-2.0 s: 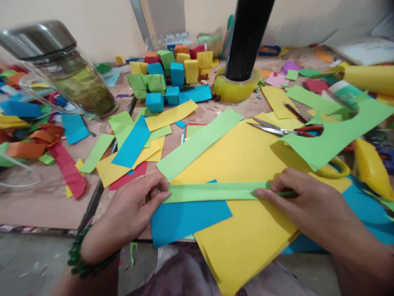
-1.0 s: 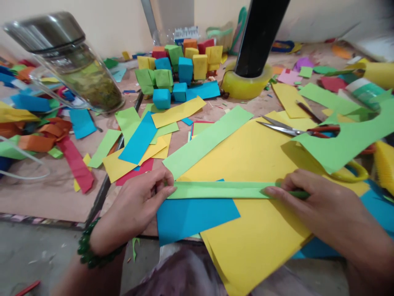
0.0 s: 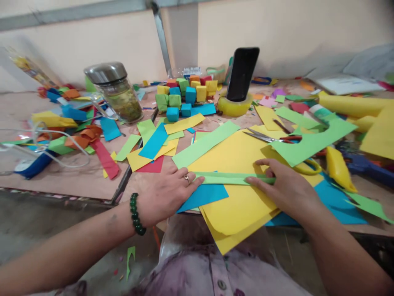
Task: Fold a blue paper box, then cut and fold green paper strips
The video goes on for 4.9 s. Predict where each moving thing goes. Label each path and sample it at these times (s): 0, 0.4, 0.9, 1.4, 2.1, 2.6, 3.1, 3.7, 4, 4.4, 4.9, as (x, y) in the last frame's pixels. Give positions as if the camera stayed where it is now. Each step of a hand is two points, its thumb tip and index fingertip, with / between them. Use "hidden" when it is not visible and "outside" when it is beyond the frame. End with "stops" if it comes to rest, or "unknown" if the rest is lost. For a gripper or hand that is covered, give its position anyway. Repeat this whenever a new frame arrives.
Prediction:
folded green paper strip: (229, 178) (237, 180) (230, 179) (220, 180) (227, 177) (223, 173) (230, 176) (247, 155) (240, 151) (226, 151) (229, 156)
left hand: (190, 188)/(201, 179) (220, 219)/(219, 177) (222, 227)/(221, 177) (182, 228)/(186, 181) (184, 222)/(181, 179) (186, 214)/(179, 180) (174, 197)/(166, 174) (259, 143)/(241, 161) (249, 142)/(227, 155) (206, 112)/(200, 132) (184, 97)/(188, 116)
right hand: (249, 176)/(257, 164) (265, 177)/(259, 166) (236, 192)/(230, 188) (286, 198)/(260, 183) (298, 177)/(287, 169) (251, 172)/(258, 164) (267, 186)/(271, 181) (261, 186)/(255, 187) (228, 154)/(228, 161) (221, 160)/(225, 168) (225, 168)/(233, 175)

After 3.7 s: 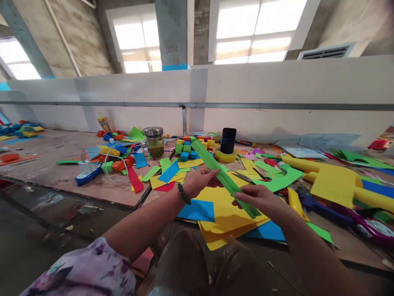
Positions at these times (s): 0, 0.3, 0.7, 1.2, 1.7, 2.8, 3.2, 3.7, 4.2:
folded green paper strip: (224, 178) (223, 178) (216, 178) (216, 180) (208, 168) (219, 178) (223, 208) (219, 208) (218, 208)
left hand: (225, 168)/(222, 182) (226, 171)/(216, 180) (205, 156)/(201, 166) (195, 148)/(196, 157) (202, 155)/(207, 156) (215, 181)/(213, 189) (214, 204)/(215, 206) (211, 202)/(212, 203) (204, 199)/(208, 203)
right hand: (232, 195)/(232, 202) (216, 178)/(218, 186) (212, 181)/(215, 190) (213, 184)/(220, 194) (217, 187)/(218, 196) (238, 171)/(242, 171) (228, 205)/(226, 208) (228, 208)/(228, 211) (231, 210)/(232, 215)

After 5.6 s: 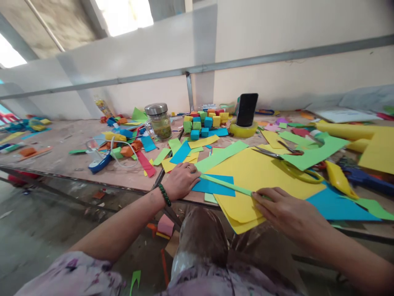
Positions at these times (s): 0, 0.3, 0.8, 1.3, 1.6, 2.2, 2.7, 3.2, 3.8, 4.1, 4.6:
folded green paper strip: (228, 186) (233, 187) (251, 166) (233, 163) (233, 169) (235, 171) (233, 174) (251, 160) (266, 147) (250, 149) (248, 145)
left hand: (201, 180)/(200, 177) (204, 183)/(198, 180) (260, 169)/(245, 176) (254, 147)/(251, 156) (254, 150)/(253, 157) (256, 152)/(254, 158) (256, 146)/(251, 157) (260, 154)/(259, 165) (263, 159)/(261, 168) (254, 152)/(256, 163) (245, 153)/(254, 160)
right hand: (260, 202)/(253, 199) (259, 196)/(259, 196) (260, 167)/(255, 166) (254, 138)/(250, 137) (250, 140)/(251, 141) (250, 135)/(254, 143) (249, 135)/(253, 144) (266, 125)/(273, 133) (291, 114)/(299, 122) (260, 126)/(263, 132) (247, 137)/(246, 143)

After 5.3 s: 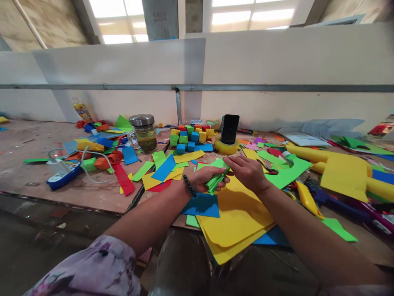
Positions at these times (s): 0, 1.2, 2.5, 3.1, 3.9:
folded green paper strip: (217, 178) (220, 175) (227, 177) (232, 166) outside
left hand: (227, 168)/(233, 174) (226, 173)/(229, 171) (228, 175)/(238, 180) (227, 171)/(231, 177) outside
right hand: (228, 165)/(223, 161) (226, 161)/(228, 160) (231, 159)/(233, 159) (236, 156)/(237, 152) outside

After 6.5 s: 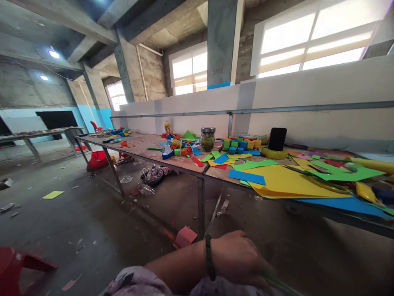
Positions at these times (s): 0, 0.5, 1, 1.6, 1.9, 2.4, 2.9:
folded green paper strip: (280, 285) (291, 283) (304, 281) (295, 267) (294, 267) (293, 268) (292, 285)
left hand: (271, 293)/(272, 283) (265, 291)/outside (276, 262)/(275, 267) (290, 255)/(290, 252) (284, 251)/(287, 254) (279, 246)/(274, 255) outside

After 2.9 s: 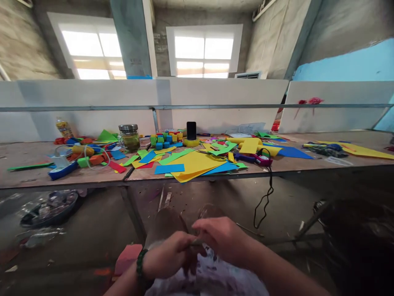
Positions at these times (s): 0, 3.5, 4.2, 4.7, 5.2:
folded green paper strip: (198, 243) (177, 212) (170, 222) (162, 210) (190, 178)
short folded green paper strip: hidden hidden hidden (161, 207) (164, 163)
scissors with red and yellow handles: (211, 153) (196, 236) (216, 152) (221, 157) (221, 157)
left hand: (204, 250)/(205, 264) (177, 224)/(179, 223) (181, 217)/(184, 209) (171, 193)/(177, 190) (166, 158)/(172, 167)
right hand: (201, 231)/(194, 228) (204, 244)/(189, 236) (214, 154)/(217, 150) (179, 159)/(183, 167) (198, 161)/(200, 163)

